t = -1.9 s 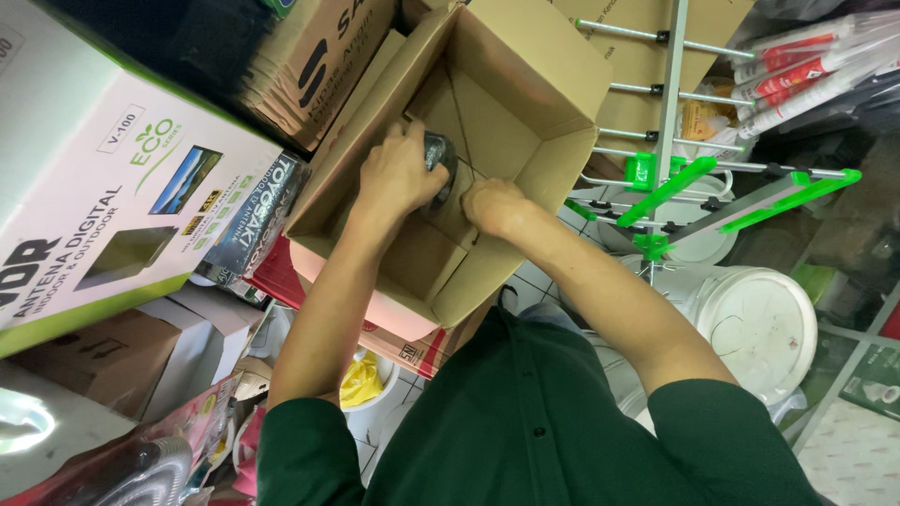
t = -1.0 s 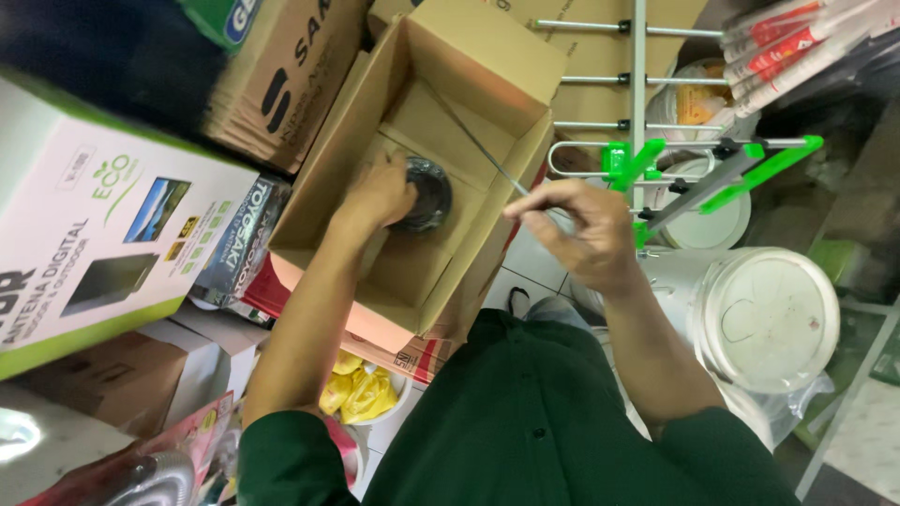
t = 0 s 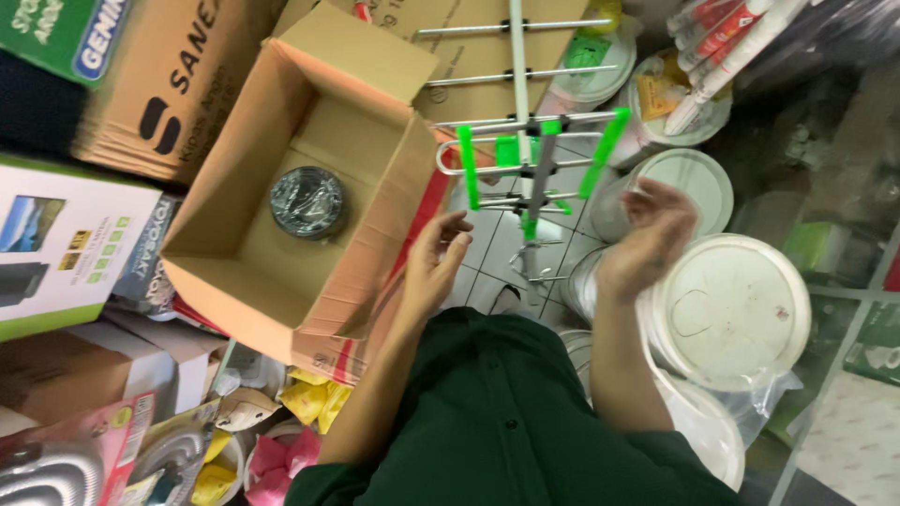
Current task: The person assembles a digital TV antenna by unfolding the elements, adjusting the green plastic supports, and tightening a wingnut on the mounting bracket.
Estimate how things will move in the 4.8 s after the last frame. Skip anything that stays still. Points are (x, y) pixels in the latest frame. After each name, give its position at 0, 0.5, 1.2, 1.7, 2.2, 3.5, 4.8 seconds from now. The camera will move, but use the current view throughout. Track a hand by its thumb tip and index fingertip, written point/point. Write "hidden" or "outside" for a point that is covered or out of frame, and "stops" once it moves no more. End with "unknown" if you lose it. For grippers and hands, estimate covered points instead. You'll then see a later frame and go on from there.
silver and green TV antenna: (525, 143) (523, 144) (520, 154) (526, 170) (550, 200) (584, 218) (531, 200)
thin black cable tie: (513, 212) (602, 226) (554, 215) (557, 235) hidden hidden (583, 144)
left hand: (461, 235)/(460, 212) (470, 192)/(490, 183) (503, 166)/(523, 169) (515, 188)/(526, 186) (548, 216)/(560, 211) (573, 239)/(587, 219) (521, 210)/(538, 194)
right hand: (680, 216)/(663, 193) (580, 214)/(581, 200) (535, 217)/(522, 204) (538, 239)/(528, 223) (566, 274)/(561, 264) (702, 253)/(681, 245) (620, 183)/(609, 169)

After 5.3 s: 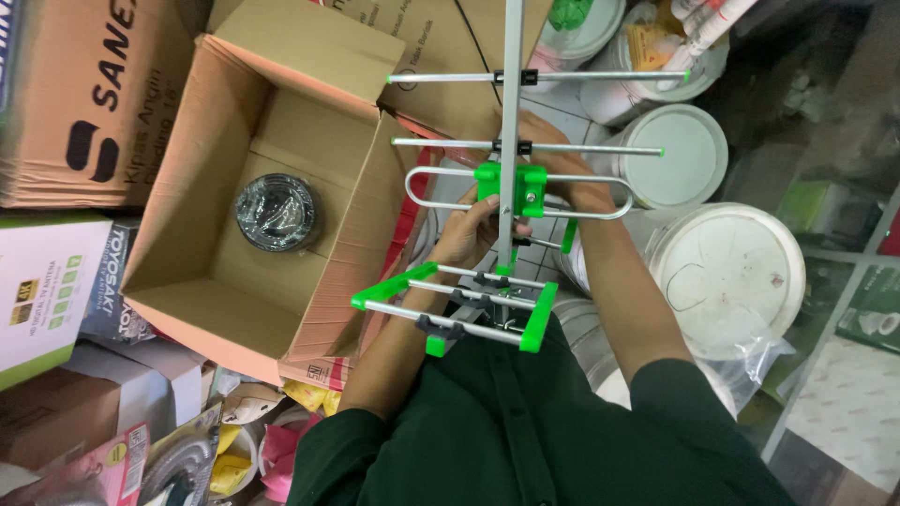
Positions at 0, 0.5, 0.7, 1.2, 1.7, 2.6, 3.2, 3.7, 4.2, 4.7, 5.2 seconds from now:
silver and green TV antenna: (508, 183) (530, 184) (557, 197) (579, 213) (580, 217) (597, 213) (589, 218) (587, 225) (581, 228) (586, 224) (611, 216)
thin black cable tie: (475, 45) (495, 85) stops
left hand: (495, 196)/(513, 176) (515, 196)/(527, 177) (543, 208)/(551, 191) (564, 230)/(561, 209) (565, 246)/(557, 213) (582, 235)/(575, 207) (587, 237)/(568, 204) (588, 243)/(568, 210) (580, 296)/(547, 238) (553, 313)/(568, 261) (582, 199)/(561, 194)
right hand: (507, 135)/(498, 103) (647, 191)/(647, 181) (616, 226)/(616, 220) (584, 248)/(589, 239) (586, 251)/(600, 250) (616, 257)/(612, 240) (627, 304)/(635, 263) (638, 218)/(616, 201) (594, 225)/(590, 205) (597, 226)/(599, 191) (629, 221)/(636, 171)

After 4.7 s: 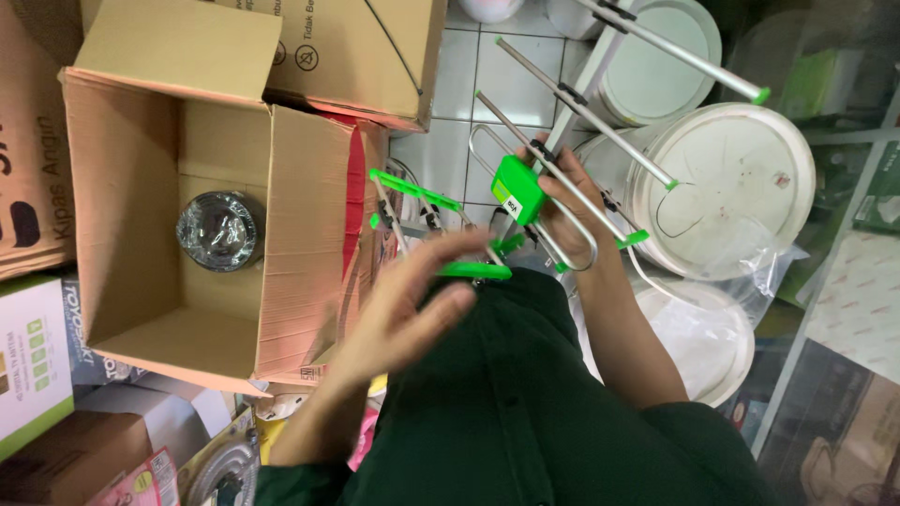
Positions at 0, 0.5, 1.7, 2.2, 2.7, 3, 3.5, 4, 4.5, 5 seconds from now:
silver and green TV antenna: (532, 183) (556, 169) (508, 180) (496, 177) (501, 171) (500, 157) (491, 167) (487, 177) (488, 188) (486, 176)
left hand: (478, 306)/(491, 243) (514, 160)/(503, 153) (492, 155)/(513, 153) (486, 174)/(500, 176) (486, 186)/(496, 191) (491, 193)/(498, 198) (487, 168)/(495, 174) (484, 172)/(494, 185) (476, 173)/(492, 186) (472, 170)/(486, 181)
right hand: (542, 184)/(541, 143) (571, 174)/(576, 111) (543, 178)/(546, 187) (526, 183)/(525, 191) (523, 176)/(517, 193) (527, 171)/(519, 188) (516, 187)/(513, 197) (516, 197)/(516, 202) (518, 202)/(517, 198) (510, 191)/(510, 190)

